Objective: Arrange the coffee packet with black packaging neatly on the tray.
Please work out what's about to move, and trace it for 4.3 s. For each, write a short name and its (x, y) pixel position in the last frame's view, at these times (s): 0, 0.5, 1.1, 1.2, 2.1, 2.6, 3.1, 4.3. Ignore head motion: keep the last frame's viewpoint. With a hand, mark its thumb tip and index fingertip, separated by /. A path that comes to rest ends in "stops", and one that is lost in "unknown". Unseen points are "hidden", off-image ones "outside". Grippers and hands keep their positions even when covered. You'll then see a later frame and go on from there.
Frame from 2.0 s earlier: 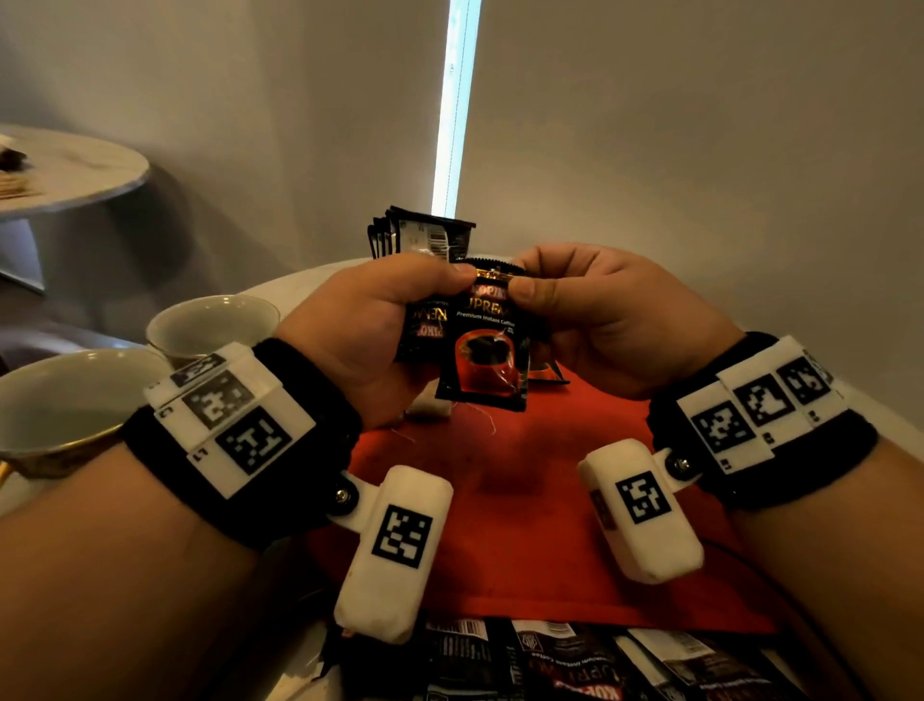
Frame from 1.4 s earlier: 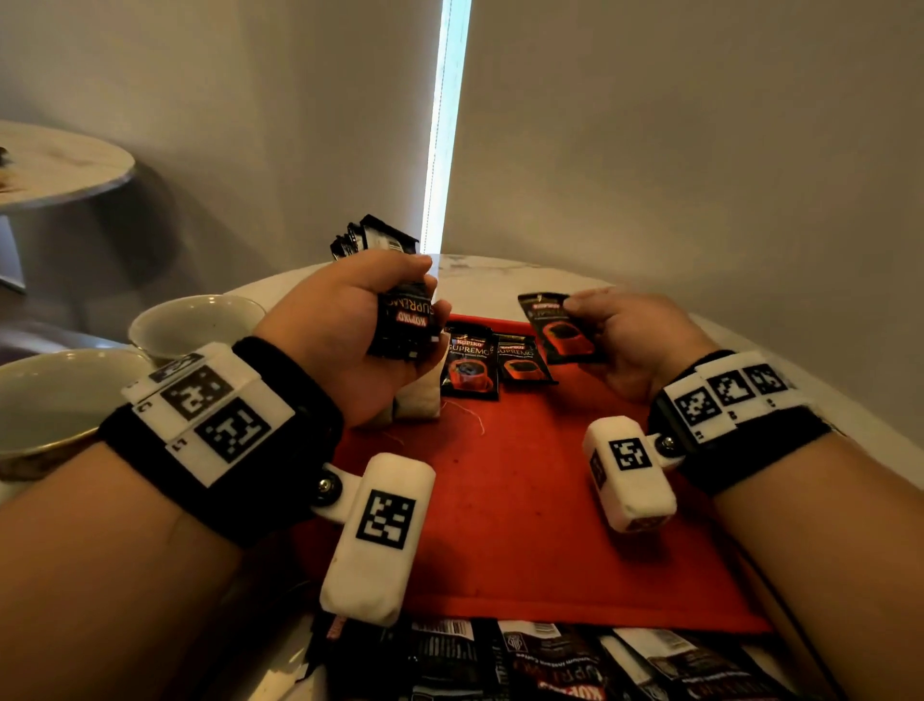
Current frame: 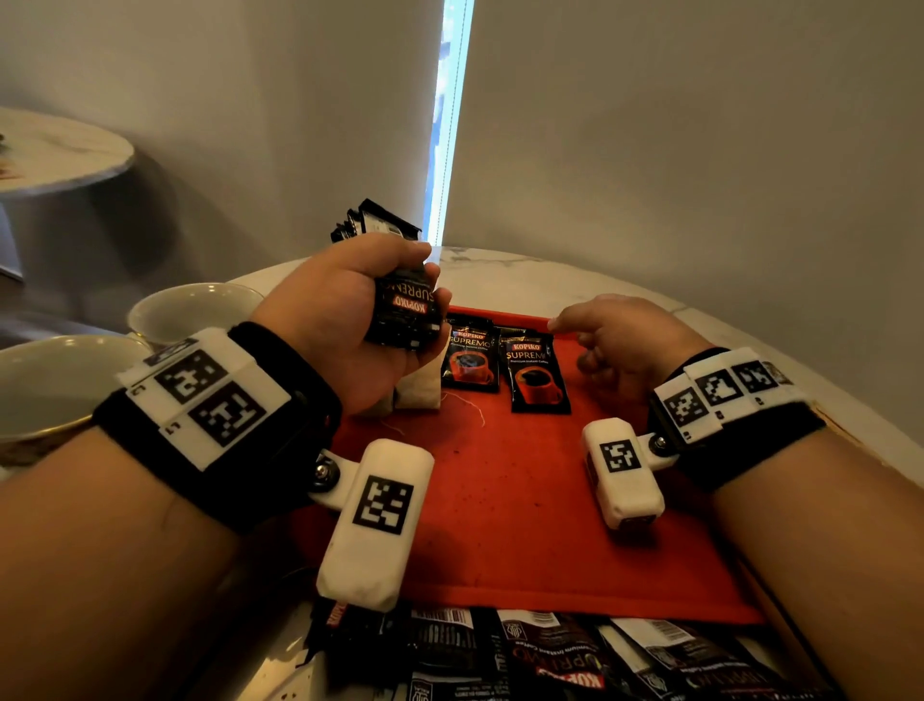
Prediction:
stack of black coffee packets: (396, 280) (395, 281) (396, 283) (397, 283) (403, 289) (433, 311) (426, 323) (395, 281)
black coffee packet: hidden hidden hidden hidden (419, 278) (451, 283) (457, 283) (462, 313)
left hand: (430, 250)/(437, 264) (430, 251)/(435, 263) (430, 253)/(436, 263) (431, 251)/(436, 264) (418, 210)/(457, 272) (430, 274)/(466, 277) (436, 272)/(466, 278) (451, 260)/(469, 280)
right hand: (549, 325)/(567, 325) (537, 373)/(549, 368) (527, 349)/(549, 367) (527, 349)/(550, 364) (536, 331)/(556, 343) (493, 322)/(470, 250) (485, 294)/(472, 262) (479, 323)/(472, 304)

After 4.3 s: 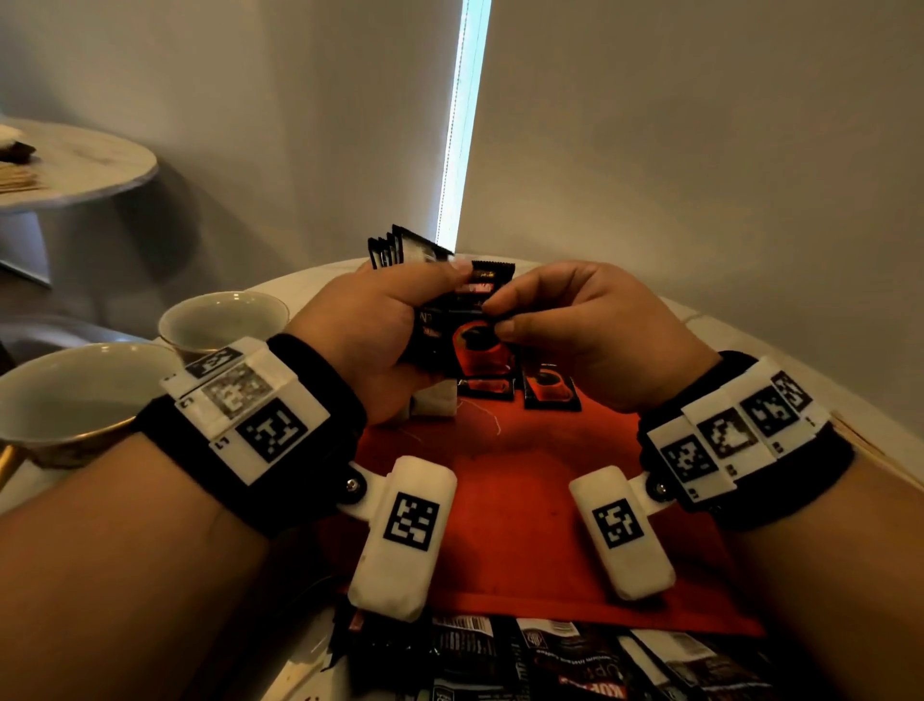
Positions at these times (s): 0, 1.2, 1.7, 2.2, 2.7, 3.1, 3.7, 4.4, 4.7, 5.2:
stack of black coffee packets: (414, 289) (402, 290) (401, 291) (402, 291) (410, 296) (449, 313) (445, 329) (427, 321) stops
black coffee packet: (481, 321) (490, 365) (487, 377) (484, 376) (485, 371) (489, 377) stops
black coffee packet: hidden hidden hidden hidden (415, 290) (459, 293) (481, 301) (555, 360) (553, 378) (551, 384)
left hand: (471, 269)/(487, 288) (422, 234)/(435, 254) (424, 238)/(435, 258) (425, 237)/(437, 258) (427, 237)/(447, 265) (454, 276)/(476, 279) (459, 286)/(481, 288) (446, 258)/(472, 294) stops
right hand: (497, 331)/(492, 313) (517, 360)/(511, 345) (512, 354)/(507, 344) (493, 366)/(491, 370) (501, 349)/(501, 353) (532, 330)/(510, 284) (510, 347)/(495, 299) (565, 335)/(567, 331) (561, 350)/(563, 347) (556, 350)/(567, 348)

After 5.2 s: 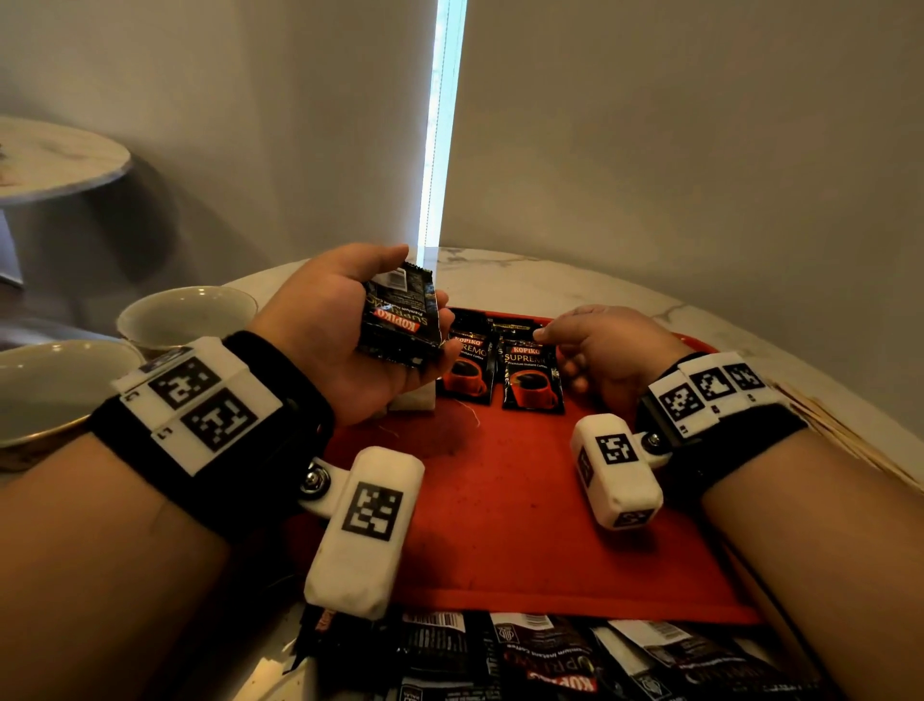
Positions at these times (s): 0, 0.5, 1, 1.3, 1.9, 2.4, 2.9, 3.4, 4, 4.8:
stack of black coffee packets: (400, 312) (399, 311) (398, 310) (398, 312) (419, 316) (415, 327) (406, 321) (389, 298) stops
black coffee packet: hidden hidden hidden (401, 296) (434, 281) (439, 275) (491, 300) (459, 294) (472, 359) (466, 369)
left hand: (416, 249)/(446, 283) (415, 246)/(445, 281) (414, 243)/(450, 282) (399, 261)/(454, 284) (426, 269)/(454, 274) (429, 271)/(459, 275) (452, 273)/(455, 280) (433, 279)/(448, 279) (409, 253)/(423, 274) (398, 244)/(424, 270)
right hand: (537, 341)/(548, 339) (535, 332)/(534, 357) (529, 338)/(525, 351) (533, 321)/(524, 329) (477, 351)/(452, 286) (480, 309)/(473, 279) (516, 257)/(515, 253) (478, 313)/(472, 296) (502, 369)/(485, 355) (498, 357)/(491, 349)

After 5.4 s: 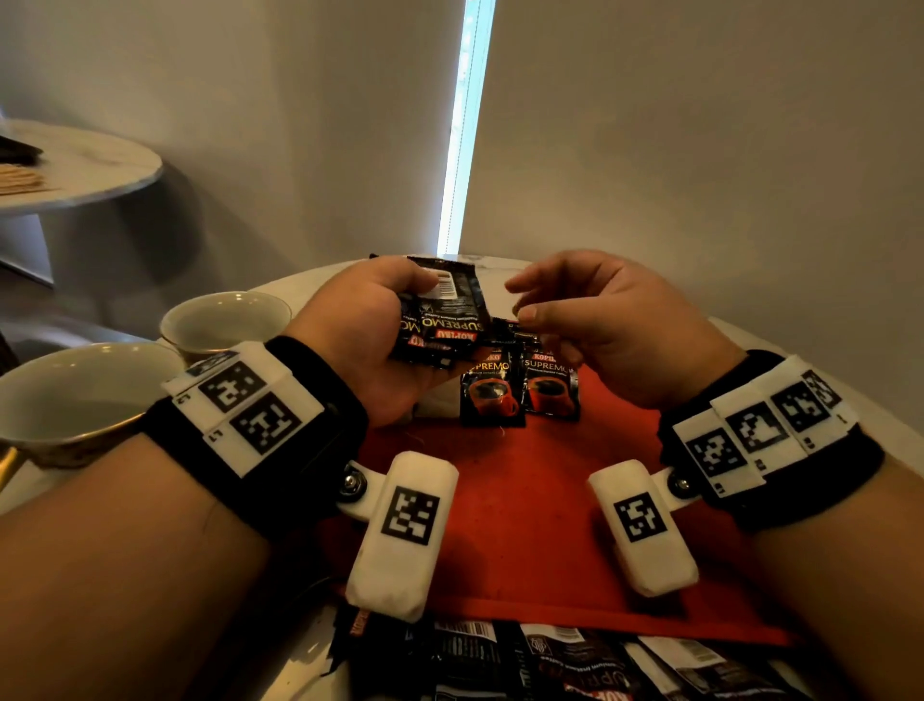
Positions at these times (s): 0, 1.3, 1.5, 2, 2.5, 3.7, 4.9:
stack of black coffee packets: (436, 314) (440, 307) (441, 309) (429, 311) (430, 313) (443, 343) (450, 319)
black coffee packet: (449, 301) (511, 363) (512, 364) (557, 363) (557, 383) (556, 392) (556, 392)
black coffee packet: hidden hidden hidden hidden hidden (446, 337) (469, 303)
left hand: (440, 284)/(464, 282) (491, 311)/(497, 299) (496, 311)/(499, 304) (460, 269)/(470, 283) (456, 270)/(473, 290) (473, 289)/(489, 316) (461, 286)/(477, 287)
right hand: (521, 323)/(511, 293) (519, 306)/(520, 301) (510, 307)/(521, 303) (573, 330)/(567, 324) (569, 345)/(565, 342) (568, 305)/(570, 318) (511, 375)/(490, 301)

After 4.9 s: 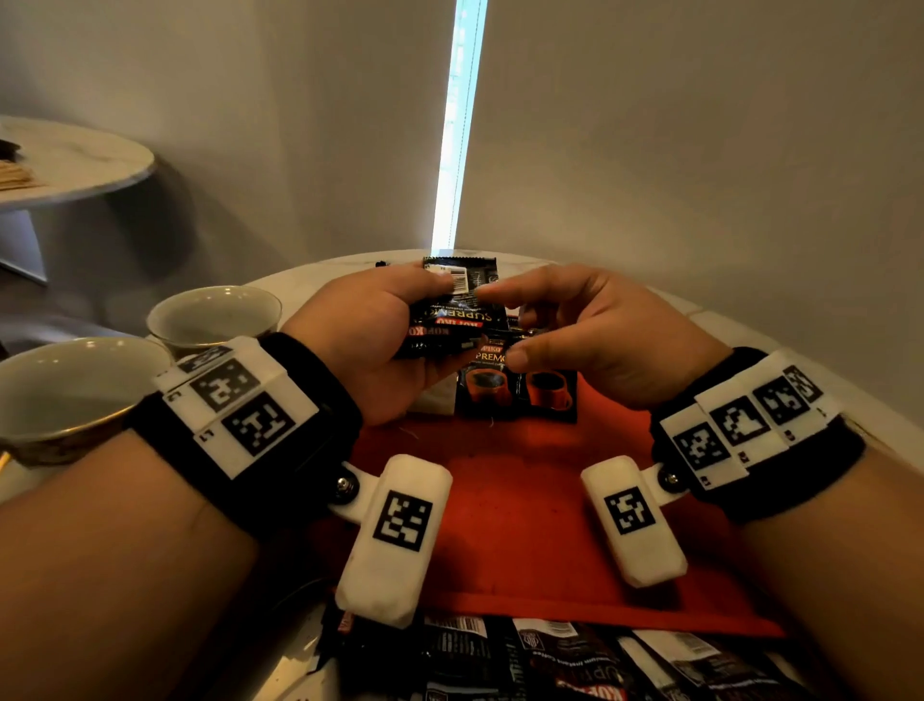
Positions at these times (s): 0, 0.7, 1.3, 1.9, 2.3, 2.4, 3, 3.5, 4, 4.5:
stack of black coffee packets: (442, 312) (429, 312) (419, 305) (416, 316) (433, 335) (436, 339) (437, 340) (432, 333) (436, 319) (444, 319)
black coffee packet: (461, 295) (508, 336) (482, 352) (512, 348) (494, 382) (492, 383) (490, 383) (490, 384) (491, 393) (491, 393)
black coffee packet: hidden hidden hidden hidden hidden hidden hidden hidden (439, 312) (459, 308)
left hand: (452, 278)/(469, 279) (481, 296)/(480, 259) (470, 301)/(474, 260) (442, 260)/(456, 282) (456, 279)/(473, 293) (460, 284)/(476, 295) (463, 286)/(481, 296) (459, 278)/(476, 292) (428, 284)/(476, 269) (452, 284)/(467, 263)
right hand: (502, 368)/(481, 292) (517, 289)/(525, 278) (506, 312)/(526, 304) (541, 316)/(537, 305) (518, 342)/(513, 334) (516, 344)/(511, 334) (512, 335)/(516, 327) (502, 329)/(504, 354) (512, 324)/(513, 329) (493, 356)/(477, 300)

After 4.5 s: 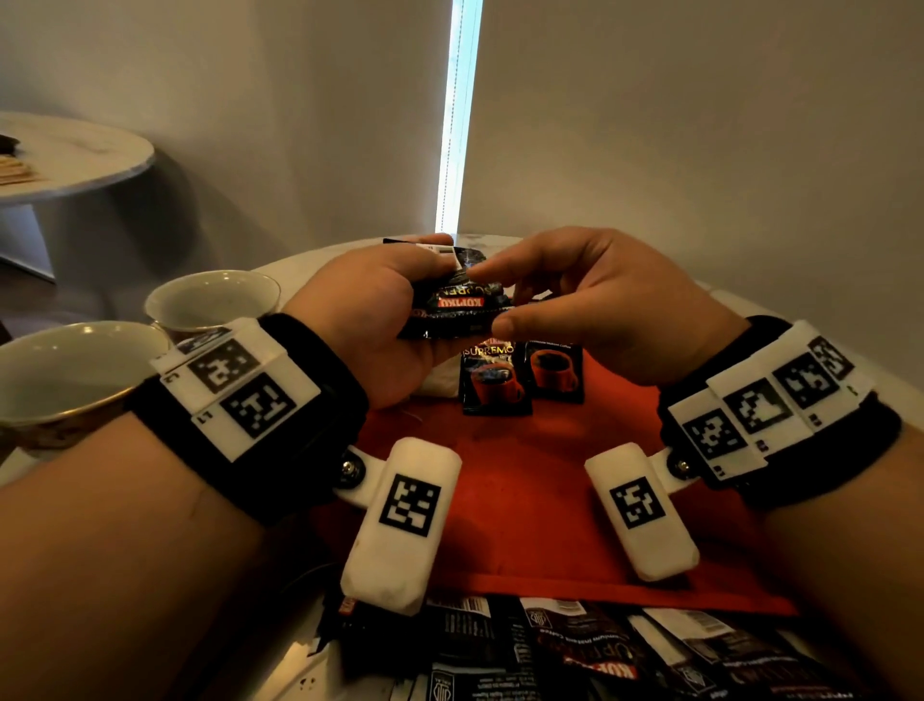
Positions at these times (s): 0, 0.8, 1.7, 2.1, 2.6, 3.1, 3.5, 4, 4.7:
stack of black coffee packets: (446, 299) (427, 287) (419, 288) (412, 284) (414, 290) (418, 301) (428, 328) (428, 324) (425, 321)
black coffee packet: (461, 286) (499, 314) (565, 301) (563, 364) (560, 379) stops
left hand: (453, 263)/(469, 241) (481, 270)/(483, 232) (438, 221)/(457, 234) (396, 234)/(449, 235) (402, 243)/(454, 240) (410, 255)/(460, 252) (432, 278)/(476, 286) (430, 277)/(471, 281) (429, 272)/(473, 278)
right hand: (497, 334)/(479, 277) (517, 260)/(524, 237) (587, 278)/(582, 268) (583, 327)/(574, 321) (571, 336)/(565, 330) (569, 334)/(563, 331) (567, 331)/(567, 329) (558, 328)/(565, 359) (554, 337)/(549, 370)

